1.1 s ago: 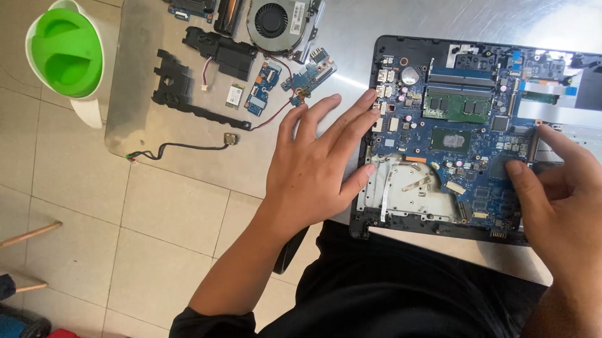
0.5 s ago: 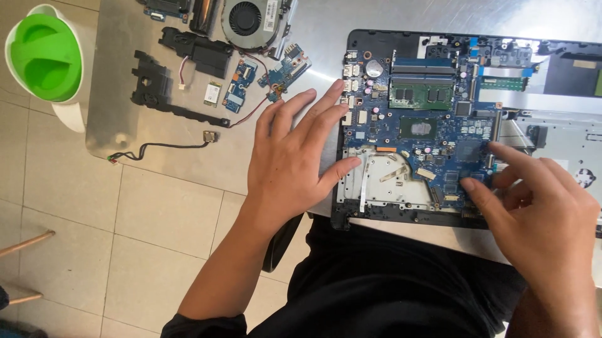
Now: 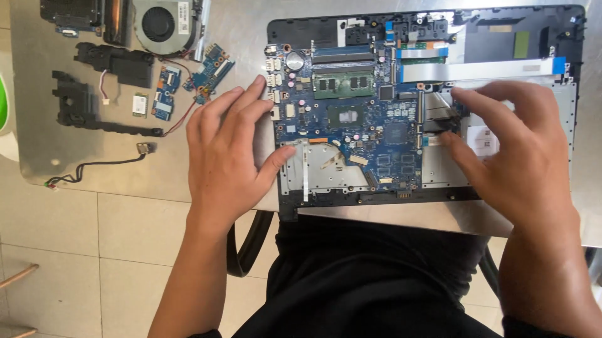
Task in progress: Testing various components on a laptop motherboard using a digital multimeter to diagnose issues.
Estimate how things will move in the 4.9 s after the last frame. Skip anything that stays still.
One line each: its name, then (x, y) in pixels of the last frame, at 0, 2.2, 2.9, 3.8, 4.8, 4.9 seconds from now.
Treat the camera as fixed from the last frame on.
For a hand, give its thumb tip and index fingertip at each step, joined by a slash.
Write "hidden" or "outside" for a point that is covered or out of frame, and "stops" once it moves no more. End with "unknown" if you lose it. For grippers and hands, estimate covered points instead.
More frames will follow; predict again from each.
open laptop chassis with blue motherboard: (423, 111) hidden (417, 126) (406, 112) stops
right hand: (446, 131)/(459, 91) (518, 210)/(562, 150) outside outside outside outside

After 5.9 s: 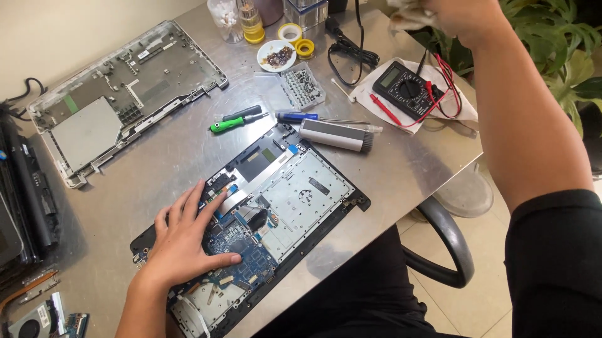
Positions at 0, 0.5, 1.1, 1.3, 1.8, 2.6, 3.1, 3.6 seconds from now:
crumpled off-white cloth: (412, 13) (395, 41) (379, 38) stops
left hand: (242, 258)/(227, 190) (241, 254)/(228, 191) (236, 234)/(223, 187) (237, 234)/(224, 188) (240, 235)/(225, 187) (232, 205)/(218, 161) (308, 33)/(313, 13) (345, 12)/(348, 17)
right hand: (412, 5)/outside (367, 32)/(385, 20) (340, 8)/(354, 2) (342, 6)/outside outside outside outside outside

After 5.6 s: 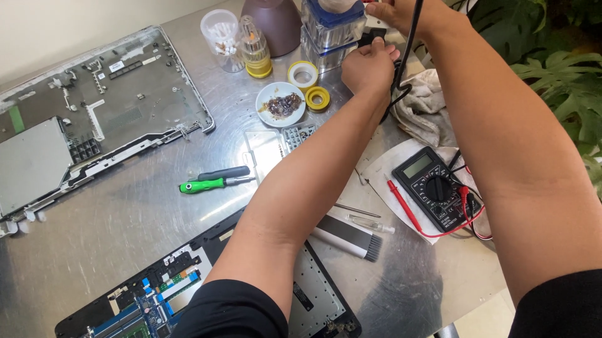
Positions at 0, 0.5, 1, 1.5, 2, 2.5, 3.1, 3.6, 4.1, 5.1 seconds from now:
black digital multimeter: (435, 191) (435, 191) (435, 191) (435, 191) (435, 191) (435, 191) (428, 224) (404, 238) (405, 229) outside
red and black test leads with probes: (463, 221) (463, 221) (463, 221) (463, 221) (463, 221) (463, 221) (448, 249) (441, 262) (425, 257) outside
black power cord with plug: (395, 84) (381, 87) (378, 83) (371, 83) (371, 83) (371, 83) (371, 83) hidden hidden hidden
left hand: (379, 40)/(387, 49) (380, 41)/(384, 52) (375, 88)/(368, 90) (232, 259)/(251, 244) outside outside outside outside outside outside

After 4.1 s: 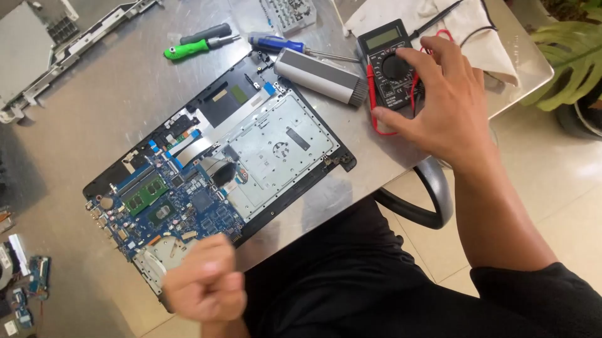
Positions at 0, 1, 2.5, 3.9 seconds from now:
black digital multimeter: (393, 68) (490, 95) (273, 269) (250, 286)
red and black test leads with probes: (414, 94) (508, 169) (299, 331) (273, 318)
left hand: (235, 273)/(217, 262) (315, 282)/(302, 260) (233, 316)/(264, 268) outside/(257, 293)
right hand: (381, 111)/(405, 52) (444, 158)/(518, 121) (265, 306)/(278, 298) (277, 328)/(271, 311)

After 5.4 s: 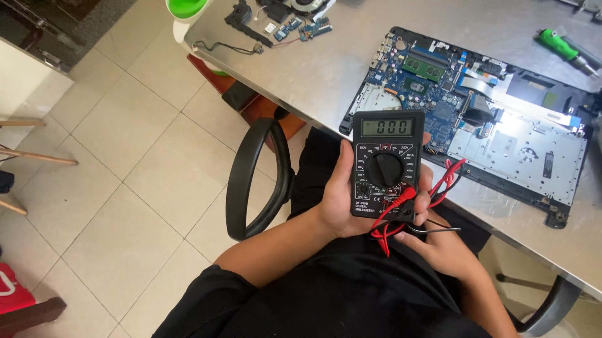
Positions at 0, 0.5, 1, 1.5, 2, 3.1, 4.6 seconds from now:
black digital multimeter: (387, 164) (383, 120) (374, 102) (342, 87) (418, 176) (437, 185) (331, 77)
red and black test leads with probes: (414, 216) (400, 193) (434, 198) (462, 173) (436, 218) (447, 236) (393, 170)
left hand: (343, 142)/(426, 138) (333, 101)/(429, 89) (334, 85)/(408, 92) (347, 91)/(369, 71) (414, 193)/(412, 144) (436, 193)/(445, 167) (343, 153)/(337, 148)
right hand: (398, 234)/(399, 216) (364, 213)/(346, 212) (423, 239)/(406, 229) (537, 231)/(513, 214) (453, 206)/(467, 196) (467, 218)/(474, 216) (453, 221)/(462, 220)

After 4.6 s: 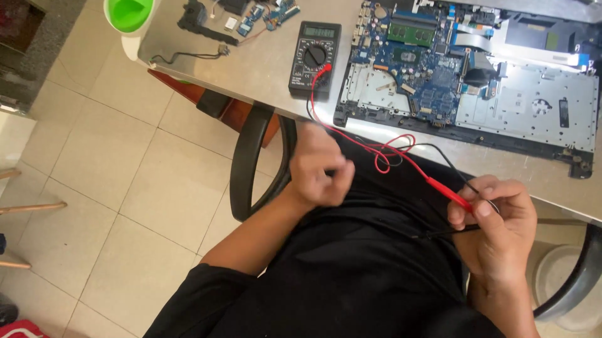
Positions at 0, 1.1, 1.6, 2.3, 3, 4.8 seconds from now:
red and black test leads with probes: (400, 158) (409, 174) (400, 191) (355, 179) (384, 183) (436, 182)
left hand: (345, 157)/(336, 154) (311, 138)/(315, 136) (315, 131)/(317, 133) (317, 129)/(318, 130) (317, 128)/(318, 129) (311, 99)/(308, 55)
right hand: (477, 203)/(485, 199) (581, 248)/(573, 241) (495, 260)/(497, 243) (367, 187)/(355, 177) (441, 206)/(430, 201) outside

